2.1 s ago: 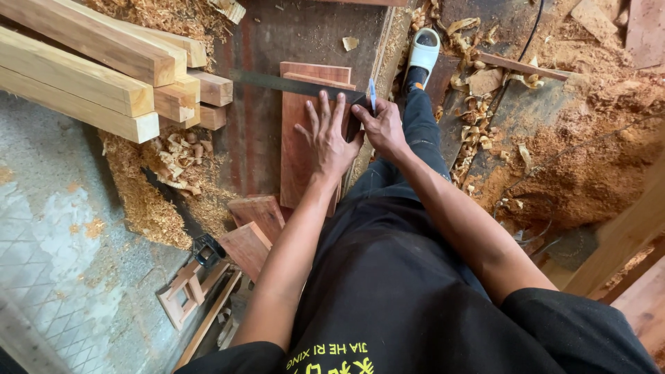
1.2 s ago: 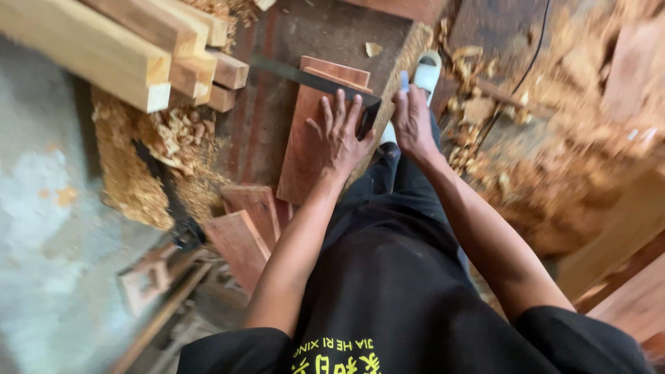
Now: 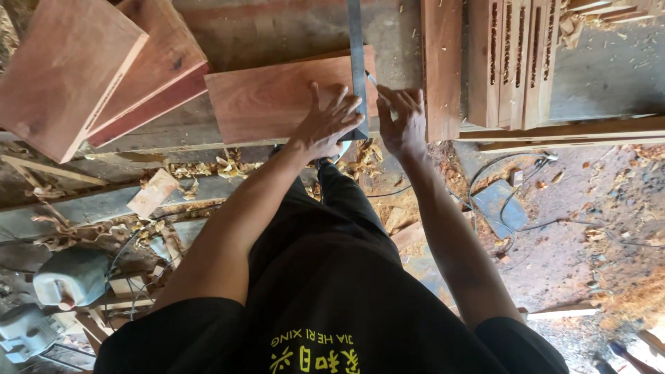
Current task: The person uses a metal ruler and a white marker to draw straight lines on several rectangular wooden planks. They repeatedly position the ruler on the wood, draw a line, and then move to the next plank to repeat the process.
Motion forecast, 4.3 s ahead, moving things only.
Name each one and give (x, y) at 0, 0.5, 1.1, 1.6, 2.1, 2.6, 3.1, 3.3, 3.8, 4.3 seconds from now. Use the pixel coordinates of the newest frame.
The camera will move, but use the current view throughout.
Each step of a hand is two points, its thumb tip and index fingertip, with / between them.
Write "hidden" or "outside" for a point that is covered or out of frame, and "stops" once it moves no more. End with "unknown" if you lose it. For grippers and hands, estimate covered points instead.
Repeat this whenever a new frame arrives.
metal try square ruler: (357, 68) (360, 71) (330, 90) (257, 103) (281, 91) (267, 87) stops
white and blue marker pen: (374, 82) (377, 131) (415, 143) (306, 89) (341, 99) (320, 95) (300, 110) stops
reddish rectangular wooden plank: (291, 101) (291, 101) (291, 101) (286, 98) (318, 102) (313, 105) (296, 118) stops
left hand: (336, 144)/(360, 120) (337, 141)/(362, 118) (320, 154)/(320, 134) (265, 155)/(270, 157) (290, 138)/(293, 142) (286, 134)/(289, 137) (283, 136)/(286, 135) stops
right hand: (380, 100)/(376, 91) (386, 145)/(379, 138) (402, 141)/(400, 143) (289, 136)/(273, 66) (323, 148)/(317, 73) (318, 99)/(320, 94) (305, 117)/(307, 112) (304, 124)/(305, 112) stops

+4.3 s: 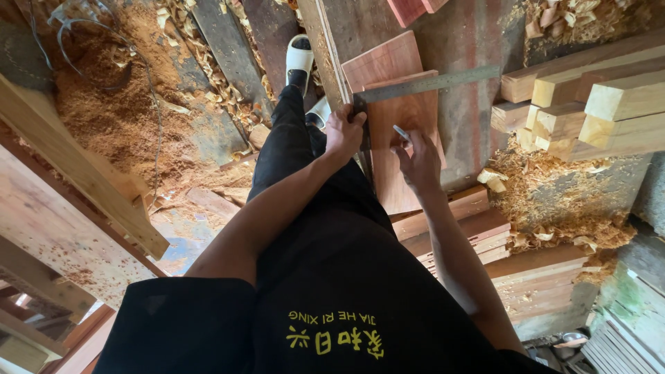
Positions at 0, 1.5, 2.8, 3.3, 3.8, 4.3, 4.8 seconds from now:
metal try square ruler: (409, 88) (398, 88) (410, 87) (411, 106) (470, 257) (379, 293) (380, 274)
white and blue marker pen: (403, 134) (410, 87) (481, 73) (453, 130) (399, 248) (343, 250) (351, 239)
reddish rectangular wooden plank: (405, 142) (405, 142) (405, 142) (405, 142) (419, 151) (455, 76) outside
left hand: (363, 113)/(361, 114) (361, 112)/(360, 114) (361, 115)/(357, 122) (379, 137)/(376, 133) (416, 163)/(441, 169) (387, 93)/(475, 47) outside
right hand: (388, 148)/(401, 141) (399, 82)/(396, 82) (472, 68)/(469, 70) (446, 135)/(446, 124) (394, 239)/(412, 237) (342, 238)/(353, 251) (349, 230)/(354, 240)

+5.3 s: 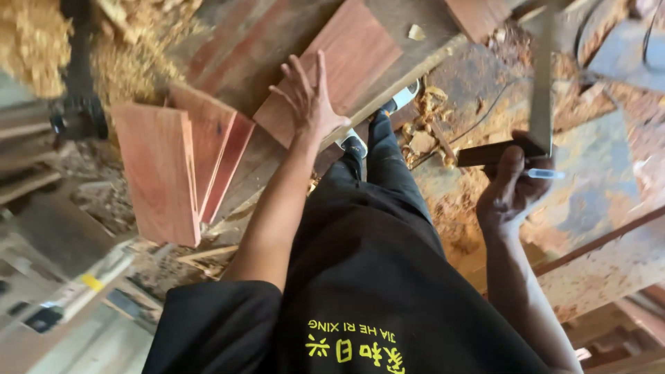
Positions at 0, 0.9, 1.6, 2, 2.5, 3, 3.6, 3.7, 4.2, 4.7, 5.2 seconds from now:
metal try square ruler: (541, 104) (362, 53) (442, 83) (471, 91) (476, 82) (467, 77) (405, 39) (399, 38) (407, 40) stops
white and blue marker pen: (538, 173) (404, 108) (461, 148) (471, 167) (475, 166) (478, 153) (433, 106) (426, 101) (435, 97) stops
reddish rectangular wooden plank: (327, 75) (326, 84) (331, 84) (335, 89) (333, 70) (330, 67) (328, 76) stops
left hand: (350, 125)/(317, 55) (371, 135)/(370, 78) (353, 128)/(325, 48) (341, 122)/(316, 61) (330, 54)/(317, 54) (316, 100)/(324, 104) (396, 119)/(406, 78) (400, 111)/(415, 72) (390, 110)/(417, 71) stops
right hand: (514, 153)/(512, 140) (386, 103)/(388, 106) (444, 137)/(446, 138) (466, 149)/(470, 149) (470, 142)/(473, 143) (460, 140)/(463, 141) (413, 98)/(414, 98) (410, 92)/(410, 93) (422, 85)/(421, 101) (426, 84)/(421, 97) (424, 84)/(421, 94)

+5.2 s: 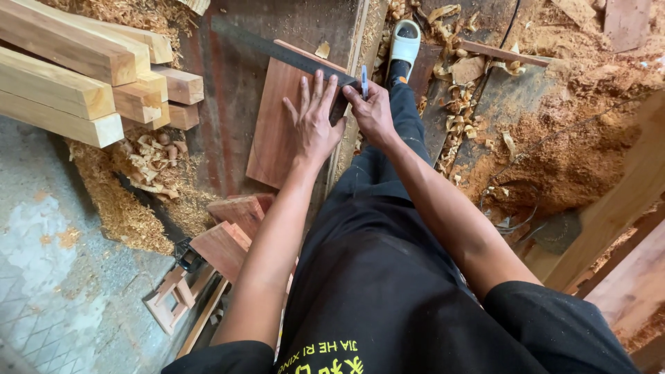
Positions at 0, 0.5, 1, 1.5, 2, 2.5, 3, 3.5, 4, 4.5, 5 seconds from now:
metal try square ruler: (299, 60) (296, 61) (285, 61) (287, 62) (292, 59) (274, 76) (281, 209) (294, 247) (286, 285) (289, 212) (267, 179)
white and blue marker pen: (365, 83) (382, 49) (275, 52) (263, 60) (318, 82) (367, 58) outside (281, 52) (268, 120) (272, 142) (261, 126)
reddish rectangular wooden plank: (291, 116) (291, 116) (291, 116) (291, 116) (291, 116) (291, 116) (291, 116) (291, 116) (291, 116) (292, 136) (289, 127)
long reddish wooden rail: outside outside outside outside outside outside outside outside (248, 69) stops
left hand: (345, 120)/(333, 76) (346, 112)/(334, 76) (340, 111)/(327, 79) (343, 102)/(310, 84) (344, 105)/(329, 73) (319, 120)/(311, 104) (312, 243)/(307, 240) (335, 281)/(330, 282) (336, 312)/(335, 315) (342, 226)/(343, 223) (308, 181)/(315, 177)
right hand: (344, 86)/(349, 95) (378, 59)/(376, 70) (290, 57)/(277, 52) (276, 65)/(266, 58) (327, 86)/(322, 81) (351, 66)/(356, 71) (292, 7)/outside outside (319, 160)/(244, 139) (323, 175)/(256, 158) (305, 142)/(256, 142)

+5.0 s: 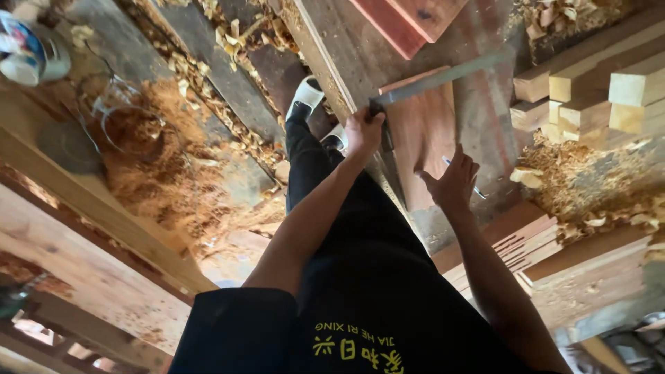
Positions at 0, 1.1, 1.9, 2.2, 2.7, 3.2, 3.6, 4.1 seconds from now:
metal try square ruler: (426, 83) (428, 80) (428, 81) (426, 80) (408, 87) (426, 81) (415, 85) (417, 86)
white and blue marker pen: (463, 178) (467, 172) (470, 158) (458, 90) (412, 81) (477, 60) (443, 67) (474, 67)
right hand: (418, 176)/(460, 146) (418, 174)/(457, 146) (451, 147)/(460, 135) (461, 79)/(454, 80) (412, 80)/(409, 80) (490, 55)/(477, 59) (448, 63)/(437, 67) (485, 57)/(463, 66)

